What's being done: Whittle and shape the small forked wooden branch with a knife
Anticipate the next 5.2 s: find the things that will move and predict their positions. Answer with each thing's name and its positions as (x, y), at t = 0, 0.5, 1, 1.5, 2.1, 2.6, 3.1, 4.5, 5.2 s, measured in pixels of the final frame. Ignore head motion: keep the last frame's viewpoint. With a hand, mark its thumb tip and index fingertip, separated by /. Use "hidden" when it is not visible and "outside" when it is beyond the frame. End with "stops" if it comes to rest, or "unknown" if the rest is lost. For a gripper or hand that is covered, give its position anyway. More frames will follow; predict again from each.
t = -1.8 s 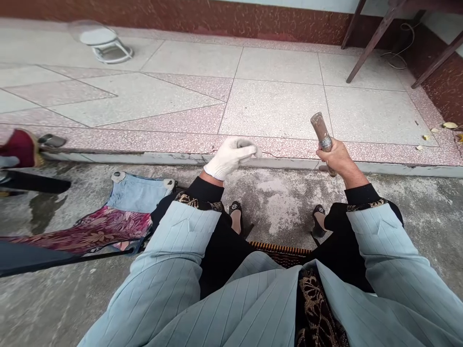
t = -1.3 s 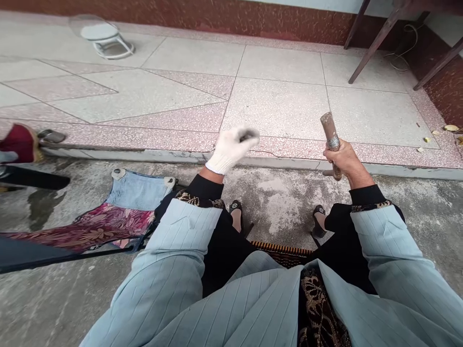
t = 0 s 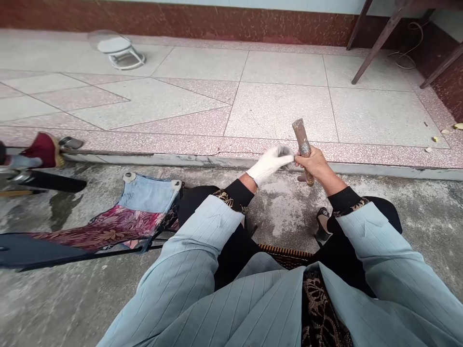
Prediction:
wooden-handled hooked knife: (305, 151) (300, 154) (306, 150) (311, 151) (322, 144) (308, 195) (299, 161) (312, 156) (309, 150)
left hand: (295, 157)/(292, 156) (291, 167)/(286, 166) (288, 167)/(291, 163) (284, 152)/(282, 152) (288, 171)/(289, 169) (286, 163)/(284, 163) (294, 163)/(292, 166) (291, 167)/(296, 166) (295, 162)/(296, 170)
right hand: (293, 158)/(298, 155) (290, 160)/(296, 157) (294, 153)/(301, 151) (300, 148)/(304, 148) (321, 137)/(321, 140) (312, 193)/(314, 193) (289, 161)/(294, 160) (303, 157)/(304, 156) (298, 153)/(302, 150)

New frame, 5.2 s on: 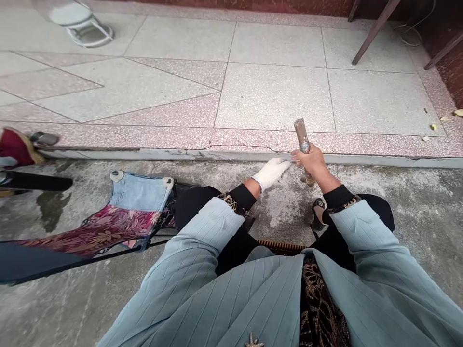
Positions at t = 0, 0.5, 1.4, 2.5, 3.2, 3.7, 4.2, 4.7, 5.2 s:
left hand: (291, 162)/(291, 170) (289, 156)/(290, 164) (286, 157)/(289, 153) (298, 162)/(294, 165) (301, 166)/(306, 172) (294, 162)/(292, 155) (293, 164)/(298, 156) (282, 144)/(287, 152) (285, 160)/(290, 158)
right hand: (294, 153)/(298, 149) (295, 153)/(293, 151) (297, 157)/(301, 152) (300, 151)/(297, 142) (294, 158)/(293, 155) (293, 162)/(298, 159) (291, 163)/(296, 160) (297, 162)/(298, 161) (299, 166)/(301, 164)

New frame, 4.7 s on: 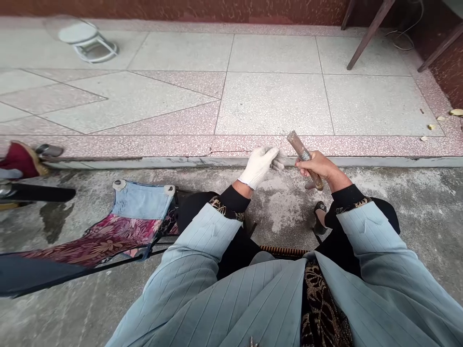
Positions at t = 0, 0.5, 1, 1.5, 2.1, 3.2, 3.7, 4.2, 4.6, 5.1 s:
wooden-handled hooked knife: (306, 159) (306, 161) (306, 159) (300, 155) (305, 151) (291, 161) (289, 175) (291, 175) (301, 153) (302, 153)
left hand: (281, 147)/(286, 156) (284, 163)/(289, 161) (288, 156)/(288, 155) (286, 153)/(282, 153) (294, 163)/(289, 160) (284, 164)/(281, 165) unknown
right hand: (296, 165)/(297, 164) (298, 168)/(300, 167) (296, 166)/(296, 163) (292, 160)/(294, 159) (295, 156)/(297, 155) (287, 164)/(288, 162) (285, 174)/(279, 175) (287, 175)/(284, 171) (293, 156)/(295, 153) (293, 153)/(298, 152)

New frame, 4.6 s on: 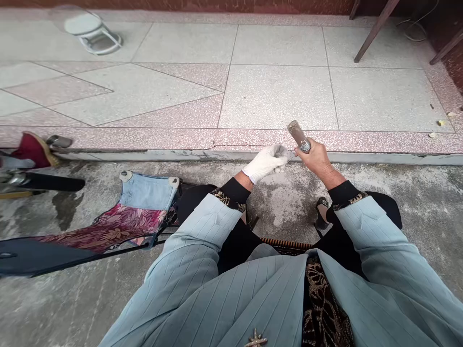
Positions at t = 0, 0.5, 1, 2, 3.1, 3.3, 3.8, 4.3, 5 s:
wooden-handled hooked knife: (305, 146) (306, 146) (307, 146) (309, 140) (314, 140) (311, 141) (306, 149) (318, 142) (308, 144)
left hand: (290, 161)/(288, 156) (295, 159)/(293, 158) (289, 153)/(288, 152) (291, 158)/(291, 152) (284, 153)/(285, 151) (283, 154)/(281, 152) (283, 150)/(282, 153) (289, 148)/(288, 149) (282, 148)/(282, 142)
right hand: (296, 149)/(298, 146) (296, 146)/(301, 145) (297, 146)/(300, 142) (295, 143)/(299, 145) (299, 141)/(302, 143) (296, 144)/(301, 145) (291, 150)/(294, 147) (306, 137)/(307, 141) (294, 145)/(290, 144)

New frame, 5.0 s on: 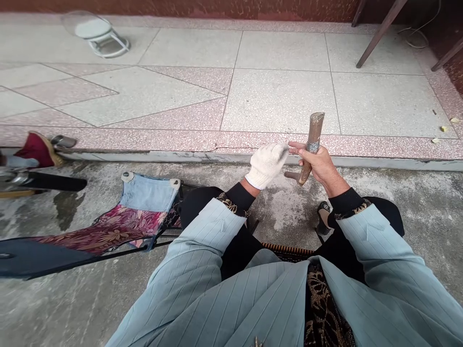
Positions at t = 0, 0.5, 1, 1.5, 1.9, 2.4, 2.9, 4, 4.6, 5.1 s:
wooden-handled hooked knife: (312, 148) (311, 146) (313, 145) (312, 147) (321, 142) (320, 142) (312, 148) stops
left hand: (286, 152)/(286, 146) (284, 152)/(287, 151) (287, 150)/(290, 149) (289, 149)/(290, 152) (292, 151)/(293, 153) (293, 150)/(291, 153) (295, 153)/(293, 157) (295, 156)/(297, 153) (296, 156)/(296, 158) (296, 157)/(297, 157)
right hand: (298, 150)/(294, 148) (298, 149)/(294, 146) (298, 147)/(295, 145) (300, 151)/(296, 138) (306, 145)/(303, 141) (306, 148)/(302, 142) (298, 155)/(298, 149) (300, 149)/(305, 150) stops

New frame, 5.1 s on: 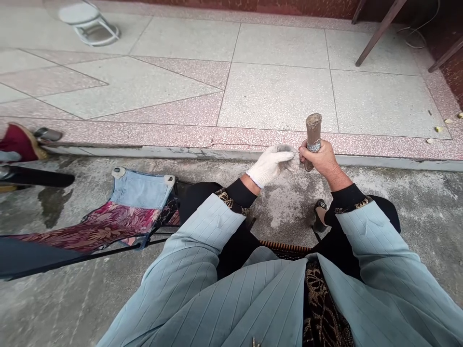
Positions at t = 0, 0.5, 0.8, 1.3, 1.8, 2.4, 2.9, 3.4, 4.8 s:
right hand: (300, 149)/(302, 150) (302, 144)/(305, 146) (301, 145)/(304, 147) (300, 148)/(302, 149) (298, 152)/(300, 151) (301, 149)/(305, 148) (299, 149)/(303, 149) (296, 149)/(300, 149) (294, 157)/(297, 155)

